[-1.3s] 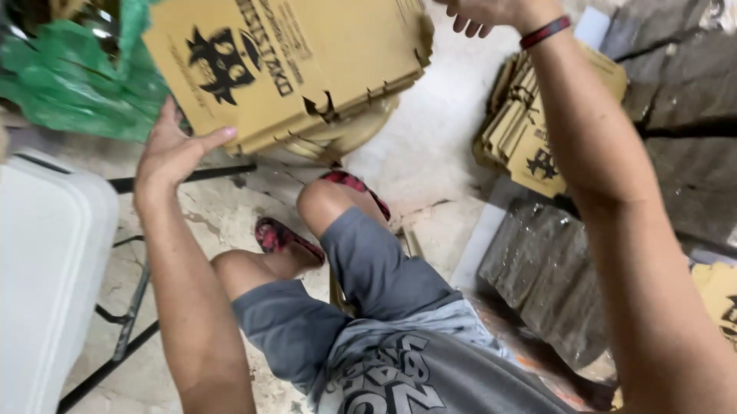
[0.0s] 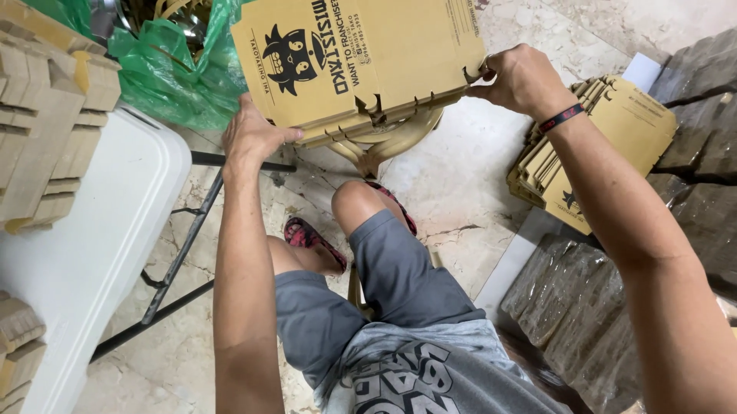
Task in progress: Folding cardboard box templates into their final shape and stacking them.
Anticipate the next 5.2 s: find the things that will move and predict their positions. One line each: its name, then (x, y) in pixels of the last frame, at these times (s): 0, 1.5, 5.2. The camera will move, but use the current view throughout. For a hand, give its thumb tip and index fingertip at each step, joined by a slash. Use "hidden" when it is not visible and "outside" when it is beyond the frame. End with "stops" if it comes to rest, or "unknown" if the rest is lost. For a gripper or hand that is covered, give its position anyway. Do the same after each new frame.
left hand: (302, 134)/(247, 98) (303, 135)/(256, 112) unknown
right hand: (464, 93)/(483, 76) (473, 84)/(486, 87) (622, 204)/(615, 211)

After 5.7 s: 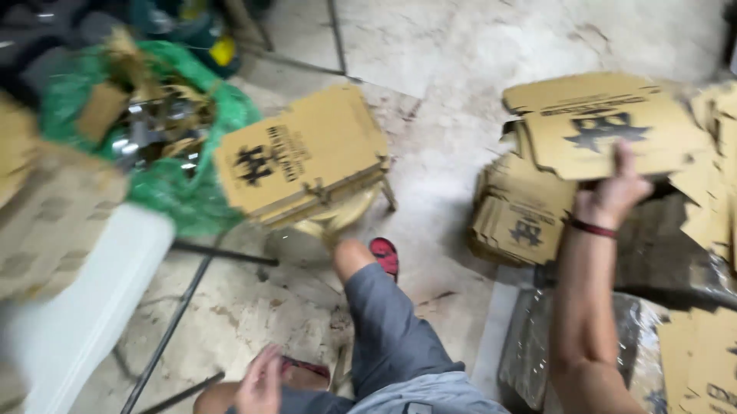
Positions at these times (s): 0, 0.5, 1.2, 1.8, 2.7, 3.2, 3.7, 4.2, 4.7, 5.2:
bundle of printed cardboard box templates: (605, 121) (339, 204) (257, 404) (257, 405) (249, 404) (219, 403) outside outside outside outside
left hand: (273, 358)/(272, 343) (150, 377)/(211, 335) outside outside outside outside outside outside outside outside
right hand: (619, 142)/(641, 132) (437, 274)/(423, 261) (310, 347)/(294, 337) (303, 300)/(303, 300) (292, 295)/(283, 293) (270, 348)/(293, 329) (253, 384)/(284, 362) outside/(235, 391) outside/(254, 395) outside

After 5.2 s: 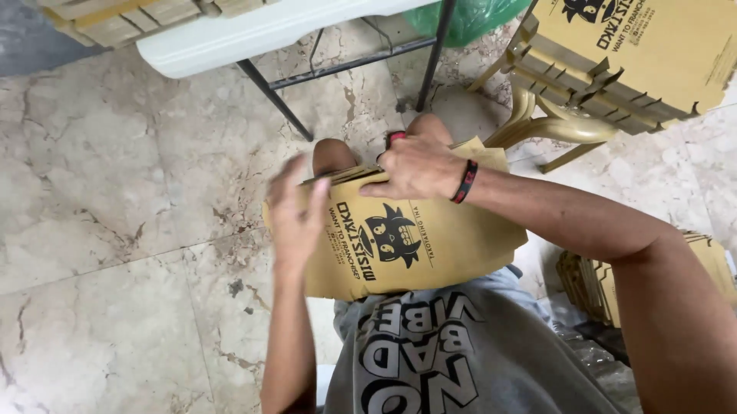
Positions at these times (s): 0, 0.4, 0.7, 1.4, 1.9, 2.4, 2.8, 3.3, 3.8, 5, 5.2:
bundle of printed cardboard box templates: (394, 230) (404, 246) (394, 244) (385, 247) (385, 240) (389, 240) (391, 249) (388, 254) (388, 253) (382, 253) (380, 254)
left hand: (326, 180)/(310, 160) (356, 192)/(367, 208) (355, 172)/(368, 184) (351, 168)/(357, 194) (342, 174)/(342, 213) (330, 179)/(343, 211) (321, 191)/(341, 219) (318, 203)/(338, 233) (319, 202)/(339, 229) stops
right hand: (362, 191)/(398, 181) (373, 248)/(395, 220) (363, 231)/(383, 211) (359, 231)/(397, 205) (478, 226)/(470, 178) (500, 242)/(505, 245) (497, 251)/(504, 258) (497, 256)/(509, 263) (496, 235)/(500, 204) (498, 227)/(492, 202) (496, 245)/(482, 227)

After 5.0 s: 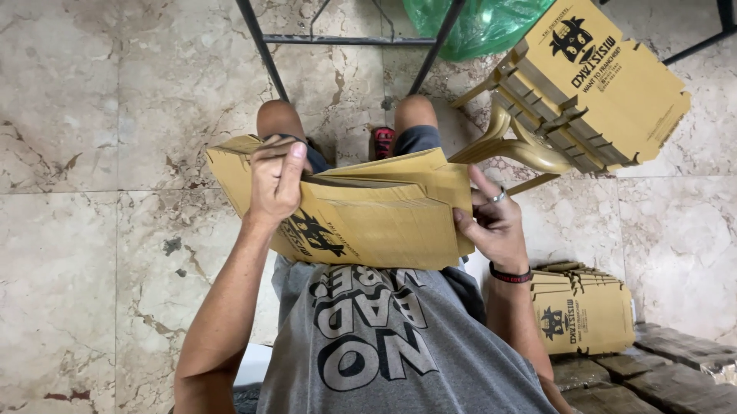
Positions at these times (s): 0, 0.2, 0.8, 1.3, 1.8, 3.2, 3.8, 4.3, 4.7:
right hand: (461, 212)/(461, 187) (457, 226)/(447, 208) (445, 222)/(444, 208) (437, 232)/(437, 198) (440, 205)/(442, 180) (426, 208)/(443, 171) (418, 225)/(420, 175) (418, 203)/(427, 169) (412, 228)/(404, 178)

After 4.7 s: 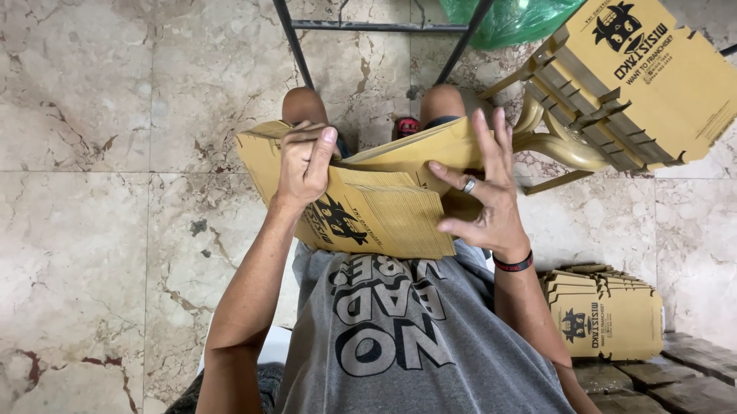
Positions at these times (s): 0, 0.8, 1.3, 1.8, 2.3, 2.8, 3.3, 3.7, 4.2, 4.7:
right hand: (436, 218)/(429, 167) (431, 210)/(430, 166) (430, 218)/(422, 164) (421, 213)/(424, 160) (422, 186)/(412, 168) (413, 219)/(414, 166) (415, 212)/(415, 167) (421, 191)/(406, 170) (406, 210)/(407, 165) (409, 184)/(402, 169)

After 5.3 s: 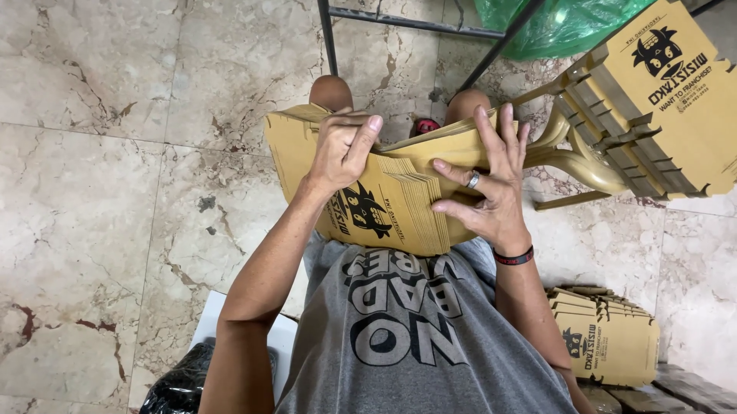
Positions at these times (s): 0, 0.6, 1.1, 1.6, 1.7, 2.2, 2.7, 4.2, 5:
left hand: (374, 119)/(372, 154) (375, 119)/(372, 152) (374, 121)/(373, 155) (376, 120)/(373, 153) (376, 120)/(373, 153) (375, 119)/(371, 153) (375, 118)/(370, 154) (462, 140)/(437, 158) (463, 137)/(439, 163)
right hand: (427, 206)/(433, 164) (433, 183)/(432, 168) (419, 208)/(427, 170) (421, 200)/(428, 166) (422, 200)/(427, 166) (427, 179)/(417, 171) (413, 202)/(419, 168) (521, 136)/(528, 127) outside

